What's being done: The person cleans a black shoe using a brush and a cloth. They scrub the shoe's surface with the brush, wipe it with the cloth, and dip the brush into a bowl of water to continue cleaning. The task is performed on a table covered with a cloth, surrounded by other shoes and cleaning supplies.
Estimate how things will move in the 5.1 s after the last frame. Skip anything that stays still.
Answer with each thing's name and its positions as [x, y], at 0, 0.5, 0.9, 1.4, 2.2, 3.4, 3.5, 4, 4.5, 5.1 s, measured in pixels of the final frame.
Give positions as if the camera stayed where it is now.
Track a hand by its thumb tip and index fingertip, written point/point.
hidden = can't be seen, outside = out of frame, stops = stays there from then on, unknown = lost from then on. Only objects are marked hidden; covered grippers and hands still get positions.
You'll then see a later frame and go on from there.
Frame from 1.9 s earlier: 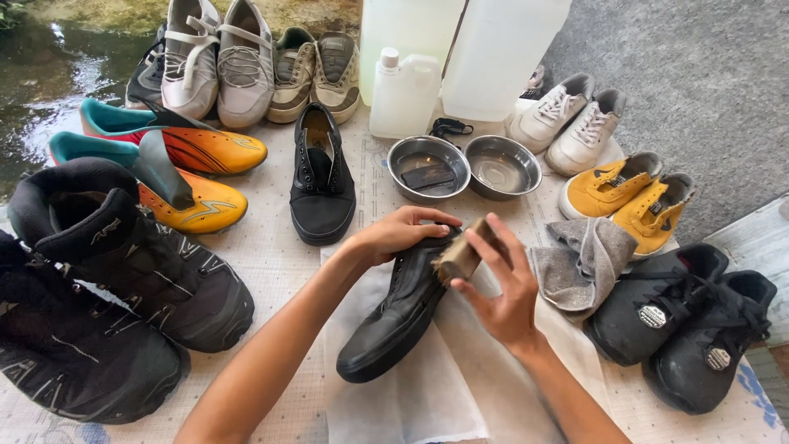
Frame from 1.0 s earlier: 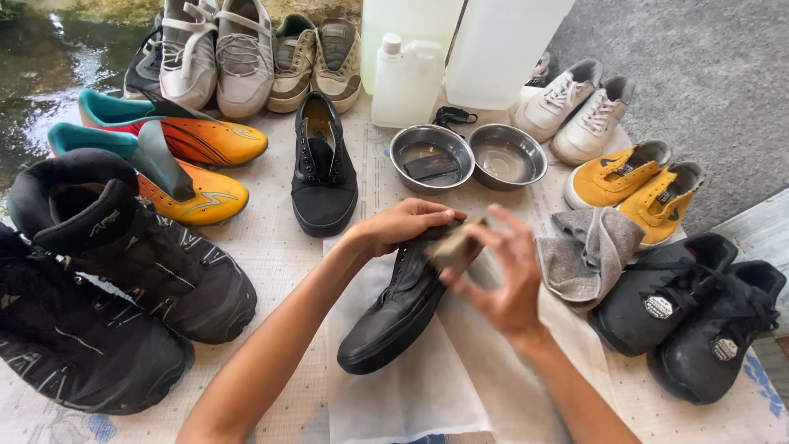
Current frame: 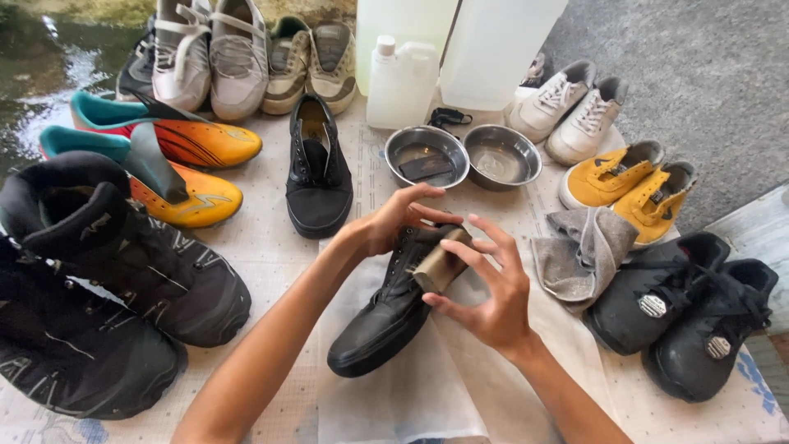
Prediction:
wooden shoe brush: [443, 260] [501, 220] [457, 240] [473, 235] [480, 236] [453, 260] [432, 286] [442, 280] [457, 265] [404, 310]
left hand: [436, 191]/[459, 220] [434, 186]/[460, 219] [436, 184]/[460, 221] [439, 182]/[462, 219] [442, 186]/[462, 223] [447, 230]/[465, 225] [441, 233]/[464, 220] [446, 246]/[473, 228] stops
right hand: [416, 297]/[445, 242] [505, 233]/[513, 199] [446, 262]/[469, 217] [450, 254]/[479, 218] [454, 247]/[489, 224] [428, 287]/[456, 238] [405, 323]/[426, 267] [422, 310]/[439, 262] [427, 289]/[447, 249] [376, 354]/[399, 294]

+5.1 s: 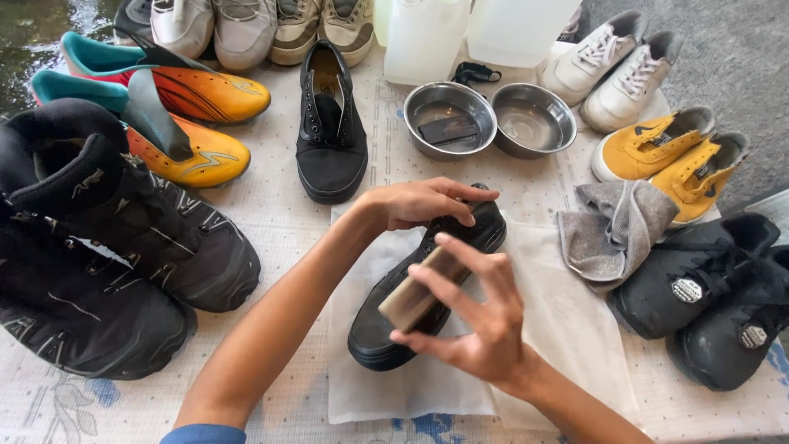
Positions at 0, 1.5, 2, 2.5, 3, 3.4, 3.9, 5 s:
black canvas sneaker: [413, 281] [414, 289] [413, 286] [412, 285] [414, 281] [422, 276] [432, 277] [434, 277]
wooden shoe brush: [423, 286] [455, 271] [476, 250] [458, 255] [433, 283] [455, 291] [496, 284] [513, 269]
left hand: [470, 219]/[498, 198] [470, 218]/[498, 199] [467, 215]/[492, 195] [468, 215]/[497, 196] [473, 214]/[498, 197] [465, 205]/[477, 174] stops
right hand: [391, 330]/[417, 269] [433, 305]/[448, 250] [451, 273]/[477, 224] [430, 294]/[459, 234] [397, 317]/[431, 262] [426, 324]/[460, 268] [462, 304]/[502, 263] [490, 285]/[525, 252]

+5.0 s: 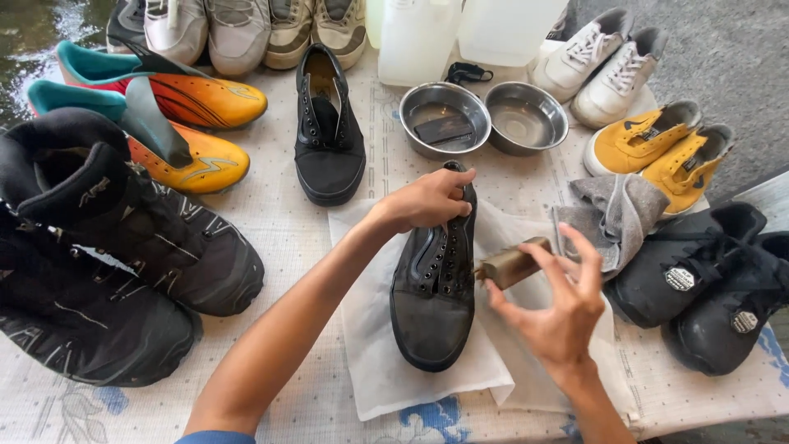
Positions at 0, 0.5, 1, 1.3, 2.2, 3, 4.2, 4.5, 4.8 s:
black canvas sneaker: [435, 274] [434, 274] [434, 273] [433, 274] [417, 269] [415, 260] [416, 266] [423, 264] [409, 259]
wooden shoe brush: [514, 263] [491, 293] [482, 287] [468, 308] [465, 251] [490, 204] [508, 200] [496, 198] [502, 222]
left hand: [466, 207]/[474, 169] [465, 208]/[476, 170] [468, 209]/[476, 169] [466, 209]/[475, 171] [450, 196]/[466, 162] [430, 194]/[433, 175] [446, 192]/[450, 178] [437, 192]/[442, 174] [433, 183]/[441, 171]
right hand: [492, 279]/[525, 246] [477, 322]/[511, 268] [458, 310]/[492, 268] [451, 341]/[486, 283] [459, 285]/[476, 232] [476, 228]/[500, 185] [479, 217]/[517, 182] [468, 219]/[502, 185] [489, 258]/[524, 200]

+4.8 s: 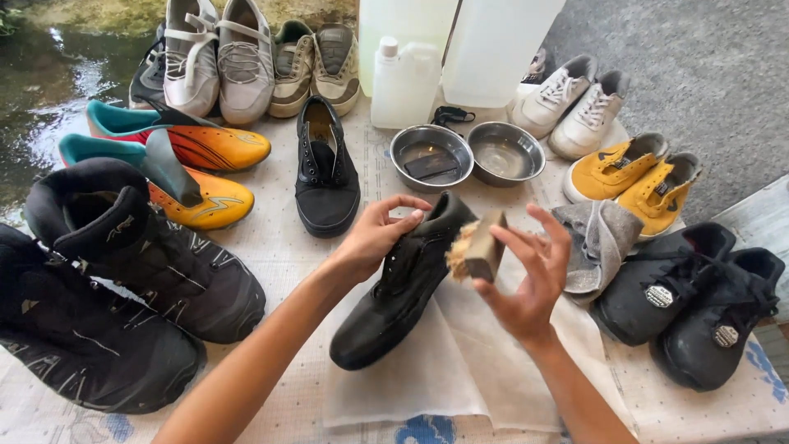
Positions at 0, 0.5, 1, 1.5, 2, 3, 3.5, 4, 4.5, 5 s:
black canvas sneaker: [399, 286] [395, 279] [389, 283] [394, 289] [398, 284] [387, 299] [392, 295] [402, 281] stops
wooden shoe brush: [478, 248] [481, 234] [460, 241] [451, 244] [474, 231] [413, 271] [424, 252] [475, 228] [468, 231] [480, 222]
right hand: [469, 280]/[497, 228] [461, 257]/[494, 217] [438, 268]/[471, 225] [428, 267]/[457, 226] [448, 246]/[479, 216] [398, 306]/[419, 258] [407, 281]/[428, 242] [452, 239]/[484, 214] [445, 247]/[478, 215] [456, 240]/[485, 213]

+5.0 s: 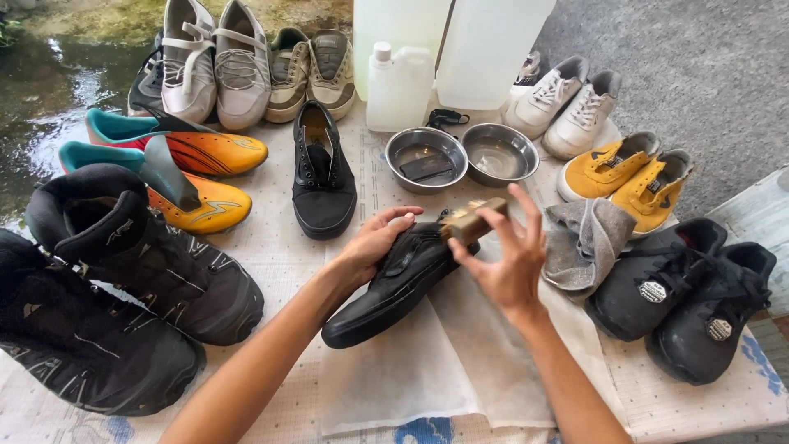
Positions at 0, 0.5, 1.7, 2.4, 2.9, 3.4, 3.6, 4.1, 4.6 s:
wooden shoe brush: [475, 221] [503, 210] [445, 245] [453, 240] [420, 264] [438, 240] [484, 223] [473, 235] [459, 238]
right hand: [452, 239]/[479, 212] [480, 223]/[510, 199] [421, 269]/[446, 228] [432, 261]/[459, 221] [407, 298]/[428, 250] [419, 266]/[440, 223] [460, 238]/[485, 208] [450, 249]/[477, 217] [443, 254]/[466, 218]

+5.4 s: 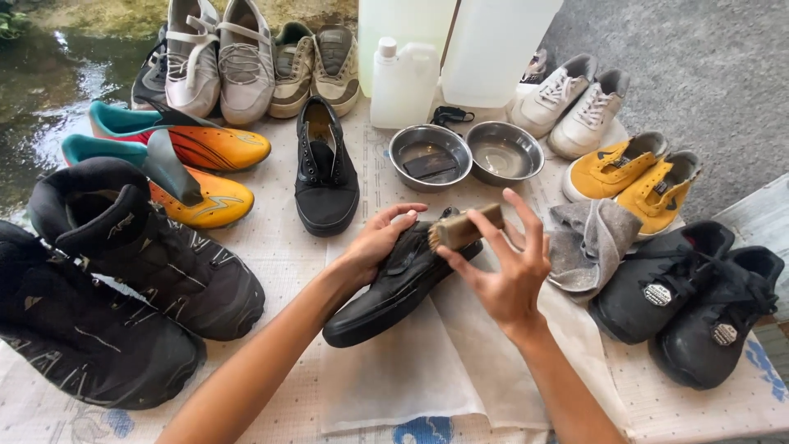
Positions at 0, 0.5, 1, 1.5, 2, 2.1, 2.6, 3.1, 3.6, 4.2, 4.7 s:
wooden shoe brush: [466, 228] [444, 241] [440, 248] [474, 229] [492, 218] [470, 229] [476, 228] [501, 212] [493, 216] [492, 217] [484, 219]
right hand: [438, 244]/[472, 213] [423, 265]/[456, 230] [417, 268]/[442, 230] [446, 241]/[480, 214] [468, 230]/[500, 200] [449, 246]/[476, 211] [455, 244]/[477, 211] [476, 227]/[502, 199] [471, 226]/[503, 197] [470, 228]/[500, 204] [462, 230]/[494, 203]

